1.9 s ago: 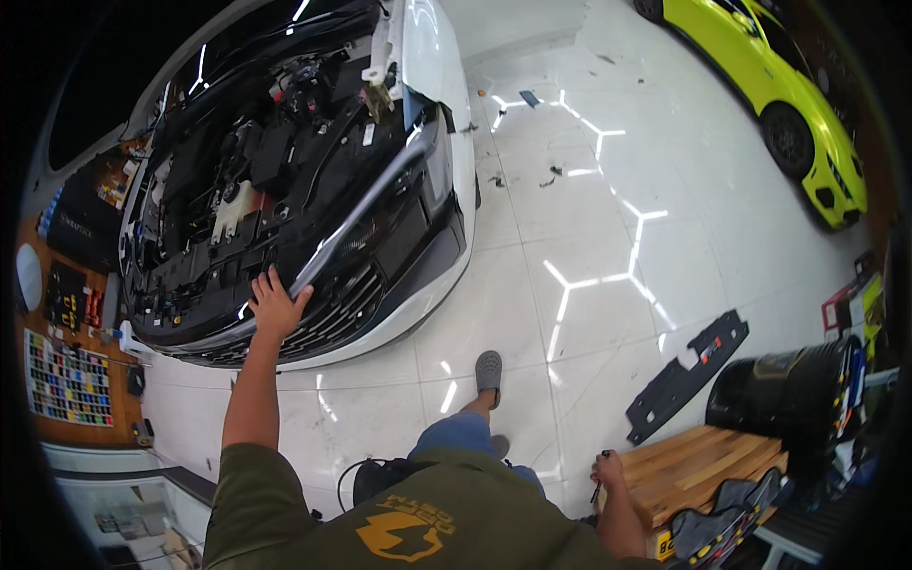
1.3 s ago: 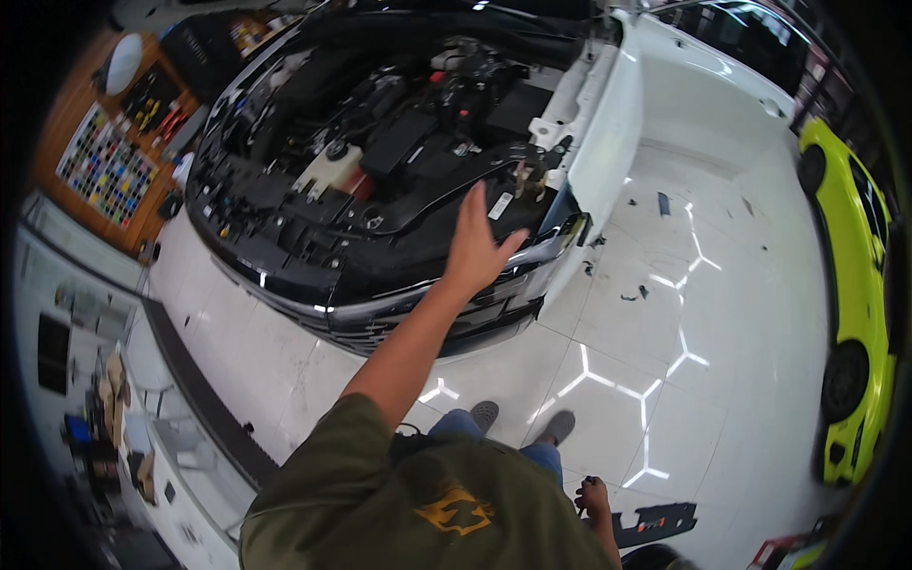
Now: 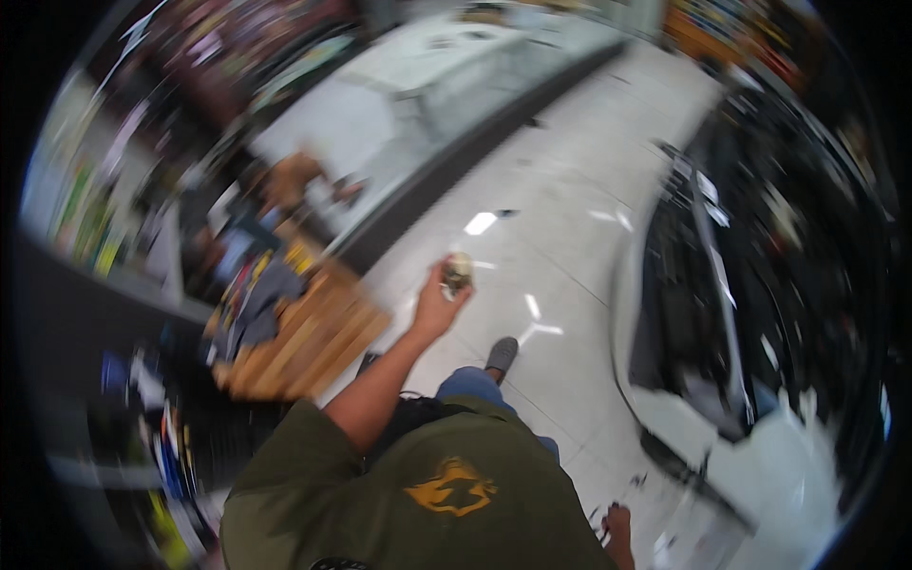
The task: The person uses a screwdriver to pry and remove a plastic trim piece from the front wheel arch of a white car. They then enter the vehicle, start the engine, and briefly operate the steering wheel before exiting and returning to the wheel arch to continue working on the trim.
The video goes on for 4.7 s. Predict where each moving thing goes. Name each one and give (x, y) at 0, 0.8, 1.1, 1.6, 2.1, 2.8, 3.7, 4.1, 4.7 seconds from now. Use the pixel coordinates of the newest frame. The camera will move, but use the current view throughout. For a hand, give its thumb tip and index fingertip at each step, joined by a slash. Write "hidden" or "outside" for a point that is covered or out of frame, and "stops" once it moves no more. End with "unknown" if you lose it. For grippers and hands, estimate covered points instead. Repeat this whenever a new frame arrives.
small glass jar: (456, 274) (231, 381) (201, 436) (192, 495) (193, 487) (188, 498) (188, 498) (188, 498) hidden
metal socket extension bar: (606, 530) (449, 369) (351, 342) (187, 395) (168, 397) hidden hidden hidden hidden
yellow and black screwdriver: hidden (258, 277) (258, 277) (258, 277) (258, 277) (258, 277) (258, 277) (260, 266) (391, 476)
left hand: (472, 290)/(448, 258) (235, 379)/(220, 379) (202, 426)/(193, 435) (189, 488)/(181, 496) (192, 476)/(181, 487) (219, 494)/(211, 509) (340, 546)/(342, 549) (310, 520)/(313, 522) (277, 438)/(278, 438)
right hand: (611, 504)/(608, 511) (456, 367)/(461, 369) (353, 337)/(361, 337) (203, 406)/(199, 403) (184, 418)/(179, 415) (235, 284)/(235, 282) (227, 296)/(230, 293) (253, 296)/(256, 295) (393, 444)/(396, 445)

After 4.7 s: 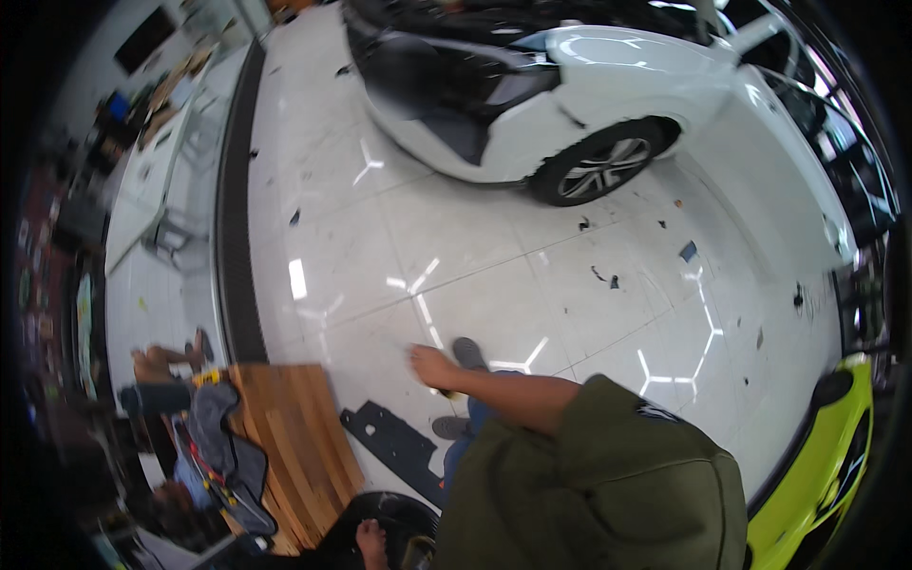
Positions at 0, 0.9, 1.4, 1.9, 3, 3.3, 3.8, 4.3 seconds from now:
yellow and black screwdriver: (446, 392) (658, 233) (596, 168) (590, 162) (570, 159) stops
left hand: (372, 520)/(374, 520) (587, 164)/(582, 155) (583, 151)/(582, 137) (574, 149)/(570, 141) (566, 146)/(559, 143) stops
right hand: (412, 371)/(415, 371) (656, 242)/(651, 233) (602, 181)/(596, 171) (594, 171)/(589, 165) (582, 164)/(574, 160) (581, 163)/(572, 161) (582, 159)/(574, 165) (581, 168)/(576, 159)

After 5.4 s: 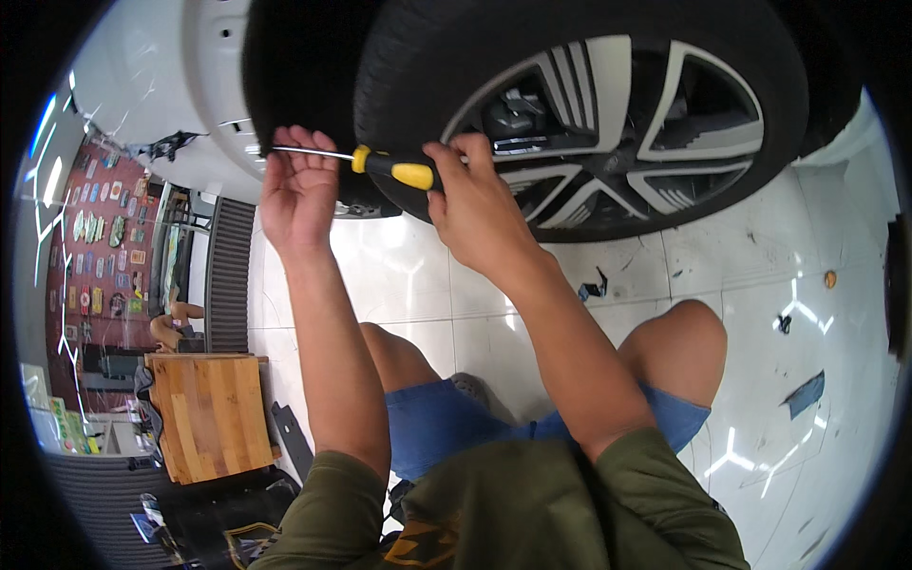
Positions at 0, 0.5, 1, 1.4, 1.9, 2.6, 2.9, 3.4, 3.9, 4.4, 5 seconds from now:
yellow and black screwdriver: (368, 161) (383, 163) (384, 166) (382, 167) (382, 167) (504, 117) (575, 145) (558, 167) (549, 180) (543, 181) (551, 179)
left hand: (271, 158)/(277, 134) (293, 152)/(296, 138) (291, 153)/(296, 139) (291, 152)/(295, 134) (291, 152)/(288, 139) (296, 144)/(295, 132) (294, 147)/(291, 140) (288, 152)/(283, 144) (290, 156)/(284, 143) (287, 152)/(279, 143) (294, 147)/(292, 138)
right hand: (441, 193)/(439, 152) (447, 192)/(447, 153) (453, 197)/(456, 157) (450, 203)/(452, 159) (452, 199)/(442, 152) (550, 172)/(555, 114) (608, 207)/(616, 154) (597, 218)/(593, 175) (593, 232)/(587, 186) (588, 231)/(583, 187) (596, 228)/(591, 187)

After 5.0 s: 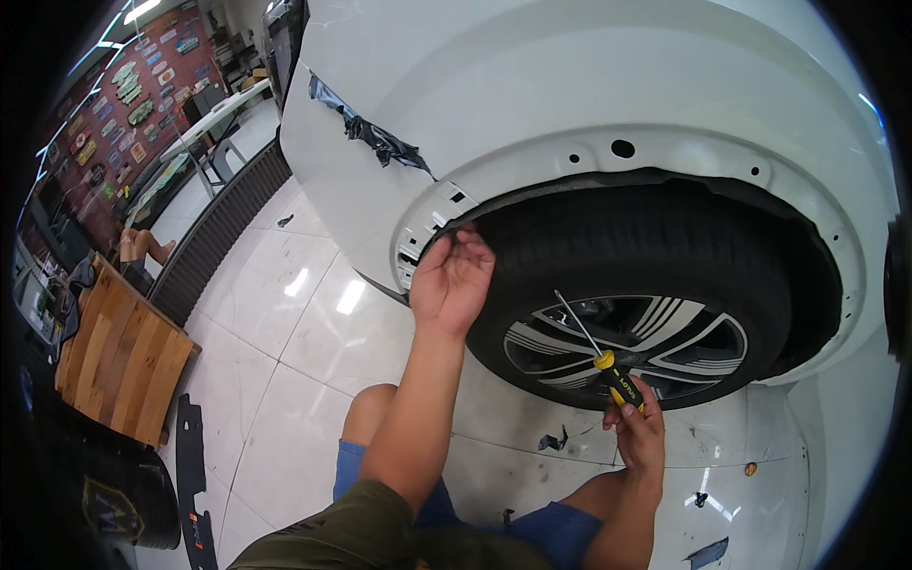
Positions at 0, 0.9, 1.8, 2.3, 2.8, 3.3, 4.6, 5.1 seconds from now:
yellow and black screwdriver: (607, 363) (613, 361) (645, 319) (657, 316) (652, 300) stops
left hand: (446, 233)/(450, 225) (451, 236)/(457, 225) (480, 241)/(487, 238) (496, 248)/(504, 247) (497, 239)/(506, 235) (505, 232)/(505, 232) (498, 232)/(494, 242) (500, 232)/(495, 241)
right hand: (627, 405)/(627, 376) (632, 401)/(631, 374) (667, 365)/(660, 338) (661, 359)/(664, 341) (661, 346)/(656, 338) (677, 336)/(664, 331) stops

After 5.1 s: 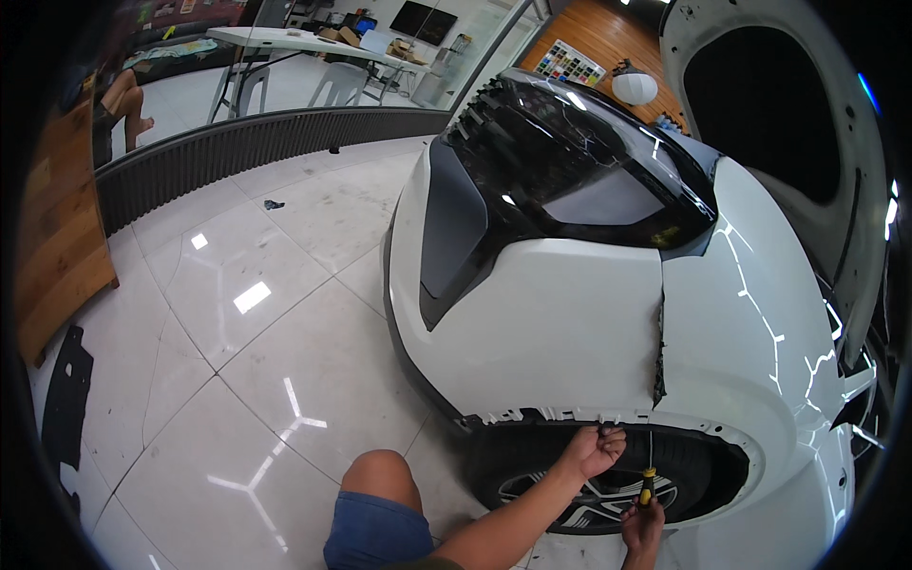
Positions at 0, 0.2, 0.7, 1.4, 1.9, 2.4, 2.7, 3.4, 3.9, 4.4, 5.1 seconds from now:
yellow and black screwdriver: (648, 476) (648, 479) (646, 477) (644, 474) (553, 491) (509, 466) (507, 463) (511, 463) (516, 469) (475, 542) outside
small black plastic clip: (603, 430) (608, 432) (601, 431) (599, 427) (494, 476) hidden hidden hidden hidden hidden hidden
left hand: (606, 420)/(603, 426) (610, 425)/(610, 429) (602, 424)/(607, 426) (592, 423)/(595, 424) (508, 457)/(513, 457) (486, 430)/(488, 427) (486, 425)/(487, 422) (489, 426)/(489, 423) (490, 431)/(488, 429) (478, 514)/(478, 523) outside
right hand: (657, 498)/(648, 494) (657, 504)/(649, 499) (653, 500)/(646, 495) (653, 497)/(645, 491) (571, 516)/(568, 504) (528, 491)/(528, 478) (528, 490)/(527, 478) (525, 488)/(533, 474) (524, 495)/(527, 480) (476, 557)/(464, 561) outside

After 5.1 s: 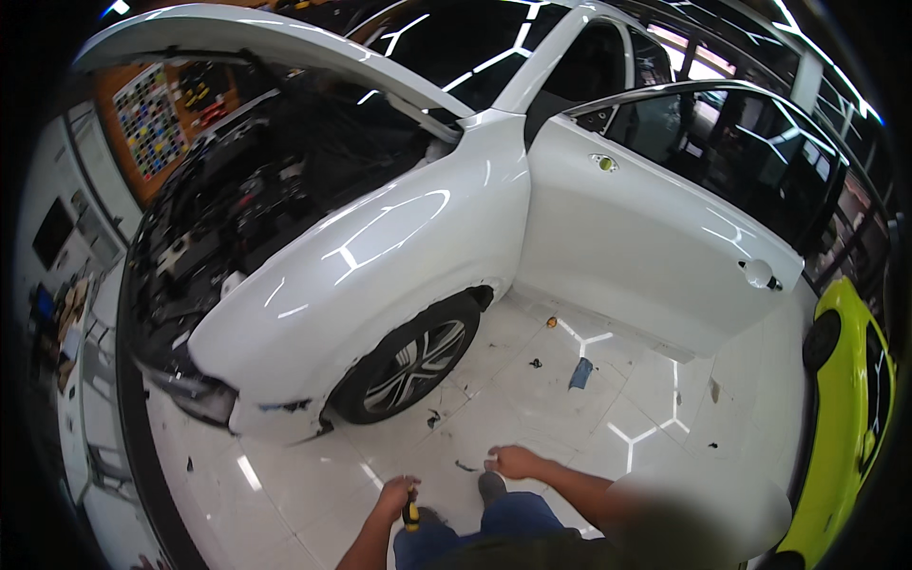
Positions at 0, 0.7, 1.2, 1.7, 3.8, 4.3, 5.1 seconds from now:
yellow and black screwdriver: (410, 506) outside outside outside (734, 398) (710, 460) (785, 392)
left hand: (410, 480)/(419, 484) outside (429, 561)/(429, 558) (407, 554)/(410, 547) (723, 401)/(723, 403) (697, 465)/(702, 463) (781, 379)/(778, 387)
right hand: (487, 465)/(491, 455) outside/(468, 566) (510, 547)/(508, 536) (542, 477)/(542, 468) (745, 391)/(736, 388) (728, 451)/(716, 448) (792, 397)/(785, 395)

